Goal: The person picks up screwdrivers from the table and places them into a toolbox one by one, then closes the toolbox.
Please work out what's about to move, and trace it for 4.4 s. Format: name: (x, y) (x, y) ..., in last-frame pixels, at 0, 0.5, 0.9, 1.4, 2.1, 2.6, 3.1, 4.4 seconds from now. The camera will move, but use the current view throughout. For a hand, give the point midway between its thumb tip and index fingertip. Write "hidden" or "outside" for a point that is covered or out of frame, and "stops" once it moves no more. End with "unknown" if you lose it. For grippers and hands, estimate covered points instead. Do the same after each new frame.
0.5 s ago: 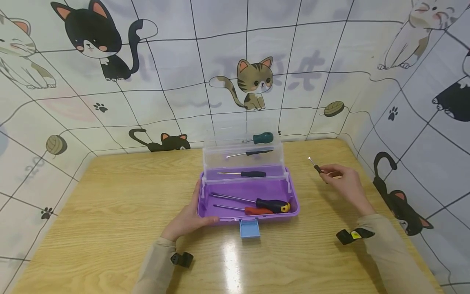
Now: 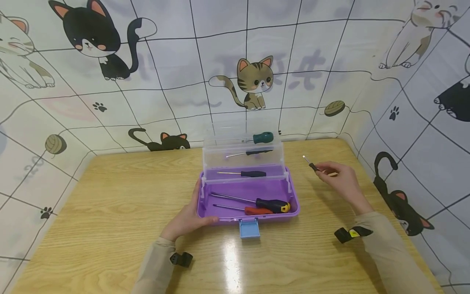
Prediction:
small black screwdriver: (312, 166) (307, 164) (302, 161) (294, 157) (285, 152) (271, 151) (255, 145) (226, 144)
right hand: (320, 169) (315, 168) (310, 164) (303, 159) (293, 156) (280, 155) (264, 148) (233, 142)

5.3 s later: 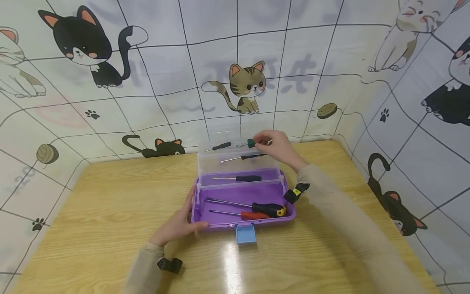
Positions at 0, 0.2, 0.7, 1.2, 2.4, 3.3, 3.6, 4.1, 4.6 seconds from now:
left hand: (204, 203) (200, 197) (191, 180) (194, 171) (202, 161) (204, 158) (201, 157) (199, 156) (198, 154)
right hand: (257, 142) (267, 141) (282, 142) (283, 149) (277, 151) (277, 148) (279, 145) (284, 140) (286, 133)

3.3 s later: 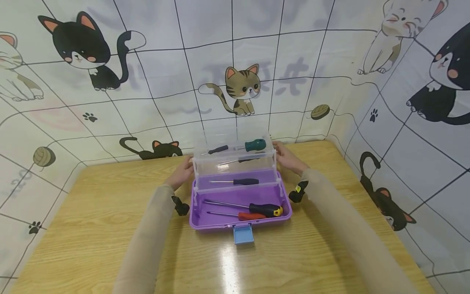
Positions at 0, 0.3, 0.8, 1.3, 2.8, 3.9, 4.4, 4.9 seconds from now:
purple toolbox with clear lid: (238, 185) (238, 182) (238, 180) (238, 178) (238, 176) stops
left hand: (201, 159) (199, 158) (197, 157) (196, 155) (193, 147) (200, 172) (203, 174) (204, 165)
right hand: (272, 148) (274, 146) (279, 140) (281, 133) (282, 138) (283, 164) (285, 168) (284, 168)

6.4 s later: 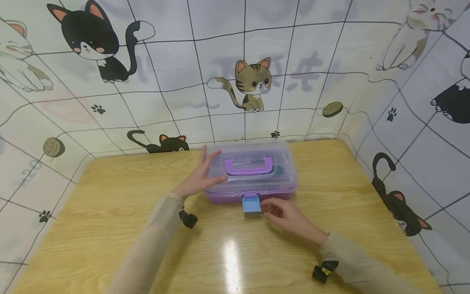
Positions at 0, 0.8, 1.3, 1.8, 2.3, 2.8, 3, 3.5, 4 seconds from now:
right hand: (266, 211) (262, 208) (260, 202) (255, 200) (257, 203) (255, 202) stops

